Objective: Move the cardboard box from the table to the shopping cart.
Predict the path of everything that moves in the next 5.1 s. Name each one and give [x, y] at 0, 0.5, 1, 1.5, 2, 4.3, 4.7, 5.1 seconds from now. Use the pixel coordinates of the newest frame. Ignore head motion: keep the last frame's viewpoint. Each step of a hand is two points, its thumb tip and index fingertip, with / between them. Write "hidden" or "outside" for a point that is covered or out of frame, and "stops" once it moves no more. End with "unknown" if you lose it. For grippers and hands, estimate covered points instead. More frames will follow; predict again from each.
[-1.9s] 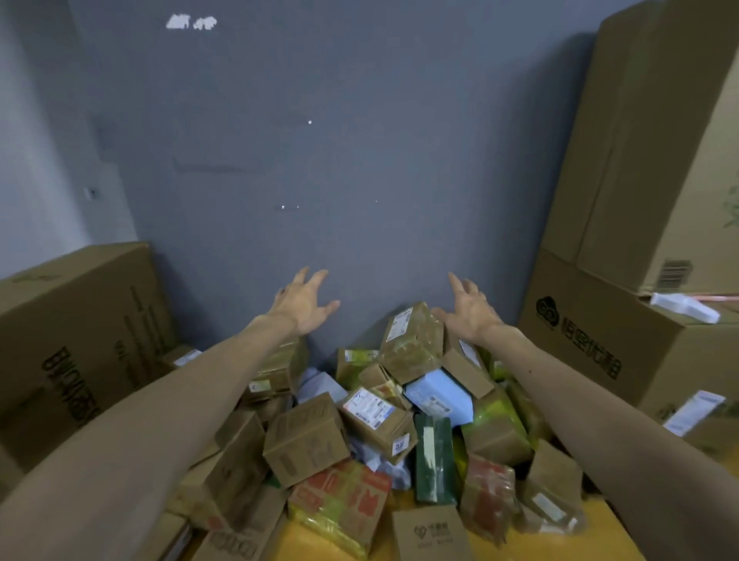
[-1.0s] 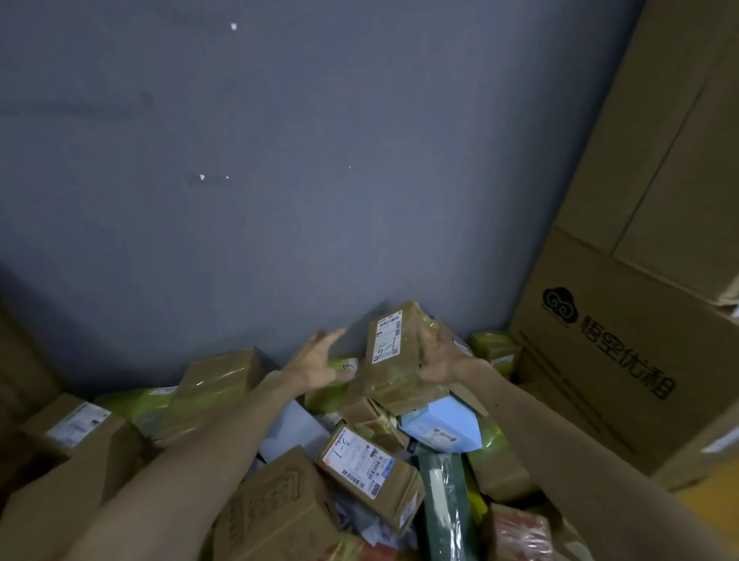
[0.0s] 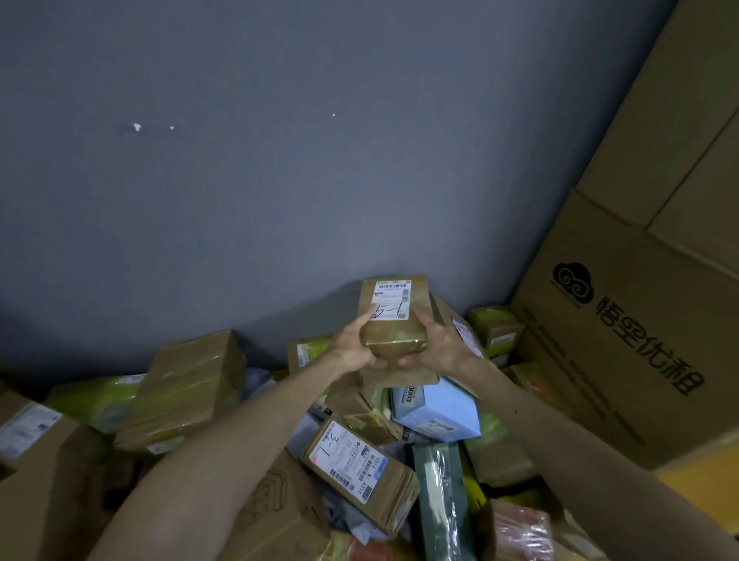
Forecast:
taped cardboard box with white label marked 5-1: [395, 319] [398, 310] [409, 294] [484, 331] outside outside outside outside
left hand: [391, 370]/[376, 307] [401, 372]/[385, 309] [414, 382]/[395, 300] [459, 457]/[464, 346] outside outside unknown
right hand: [398, 364]/[414, 305] [403, 371]/[422, 309] [418, 373]/[443, 298] [476, 457]/[535, 361] outside unknown

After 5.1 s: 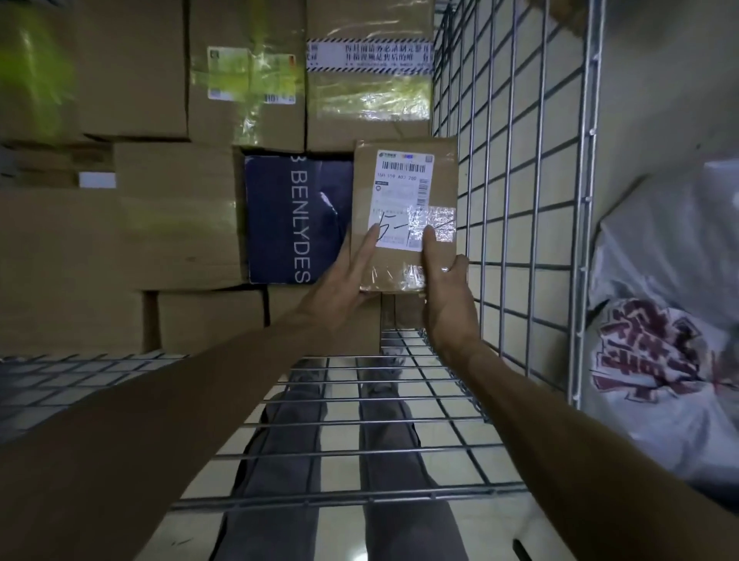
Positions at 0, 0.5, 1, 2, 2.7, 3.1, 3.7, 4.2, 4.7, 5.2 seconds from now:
taped cardboard box with white label marked 5-1: [404, 209] [408, 210] [413, 212] [409, 219] [404, 216] [403, 220] [402, 230] [402, 230] [402, 230] hidden

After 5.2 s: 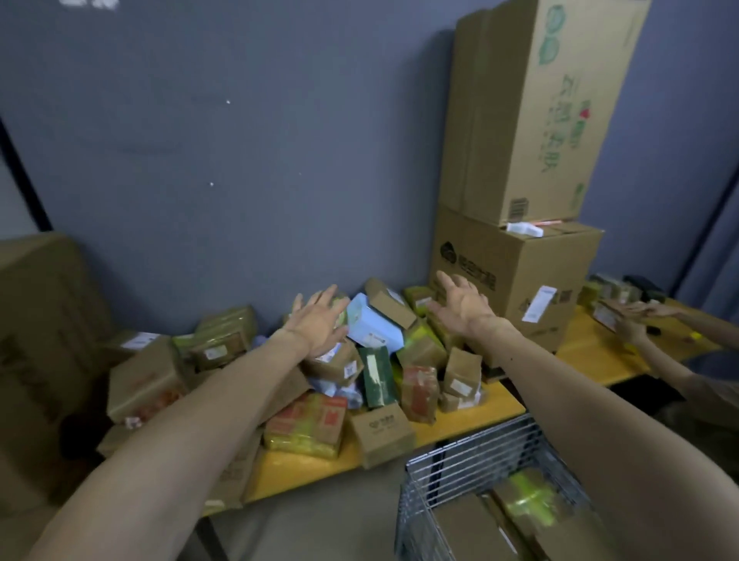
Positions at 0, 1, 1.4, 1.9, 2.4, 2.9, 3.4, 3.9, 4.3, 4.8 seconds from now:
cardboard box with white label and green tape strip: [390, 304] [390, 304] [390, 304] [390, 304] [387, 303] [385, 303] [373, 294] [369, 289] [369, 269] [369, 241]
left hand: [346, 324]/[346, 295] [333, 253]/[328, 235] [351, 263]/[347, 248] [365, 275]/[365, 264] [382, 301]/[380, 285] [384, 306]/[380, 286] [372, 300]/[364, 280] [365, 299]/[356, 277] [367, 285]/[353, 257] [353, 268]/[342, 232]
right hand: [427, 300]/[441, 271] [403, 259]/[411, 232] [404, 271]/[415, 251] [402, 292]/[413, 274] [394, 313]/[407, 298] [390, 314]/[403, 294] [380, 303]/[386, 280] [380, 306]/[388, 279] [380, 292]/[391, 258] [366, 276]/[389, 236]

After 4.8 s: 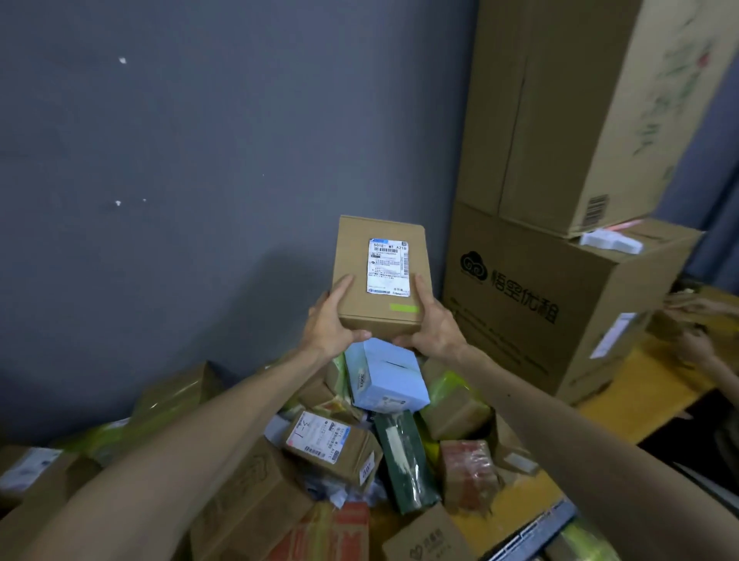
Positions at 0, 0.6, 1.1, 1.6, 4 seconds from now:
cardboard box with white label and green tape strip: [382, 274] [547, 321] outside outside outside
left hand: [372, 335]/[347, 274] [520, 407]/[506, 319] outside outside outside/[577, 560]
right hand: [392, 342]/[421, 273] [549, 421]/[613, 342] outside outside outside

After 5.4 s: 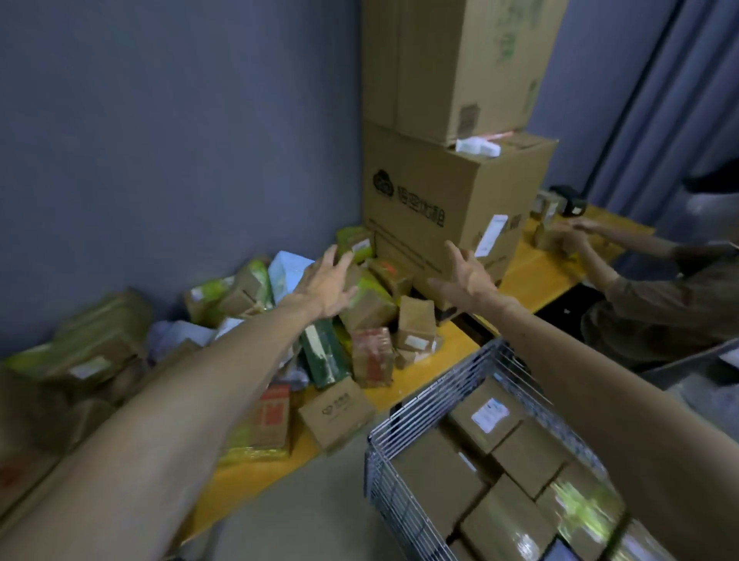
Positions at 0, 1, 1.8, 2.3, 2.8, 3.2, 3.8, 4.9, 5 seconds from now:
cardboard box with red stamp: [29, 445] [29, 445] [29, 445] outside outside outside outside [310, 344] [351, 349]
left hand: [356, 283]/[347, 251] outside outside outside outside outside outside [241, 488]/[250, 365] [296, 488]/[303, 370]
right hand: [429, 278]/[449, 241] [164, 236]/[166, 176] outside outside outside outside outside [257, 485]/[304, 385] [312, 491]/[361, 393]

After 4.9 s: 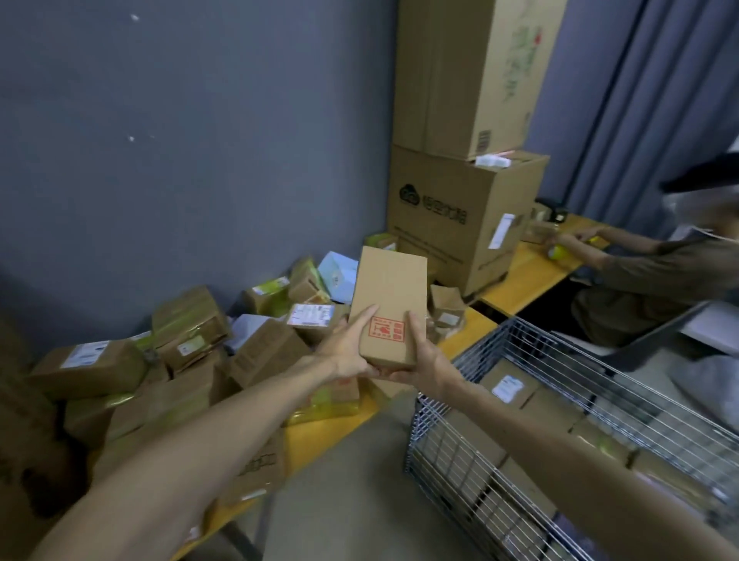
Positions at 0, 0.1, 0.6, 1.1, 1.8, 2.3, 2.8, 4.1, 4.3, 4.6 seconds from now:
cardboard box with red stamp: [389, 307] [426, 308] [557, 344] [571, 348] [540, 362] [513, 387] [511, 373] [509, 375] [509, 374] [522, 359]
left hand: [384, 377]/[376, 302] [420, 376]/[411, 304] [547, 404]/[543, 336] [555, 390]/[556, 341] [524, 383]/[529, 357] [500, 408]/[502, 384] [499, 392]/[502, 372] [515, 373]/[518, 360] [511, 368]/[513, 358] [512, 359]/[512, 345]
right hand: [393, 377]/[417, 310] [430, 379]/[456, 314] [556, 412]/[589, 354] [561, 387]/[588, 357] unknown

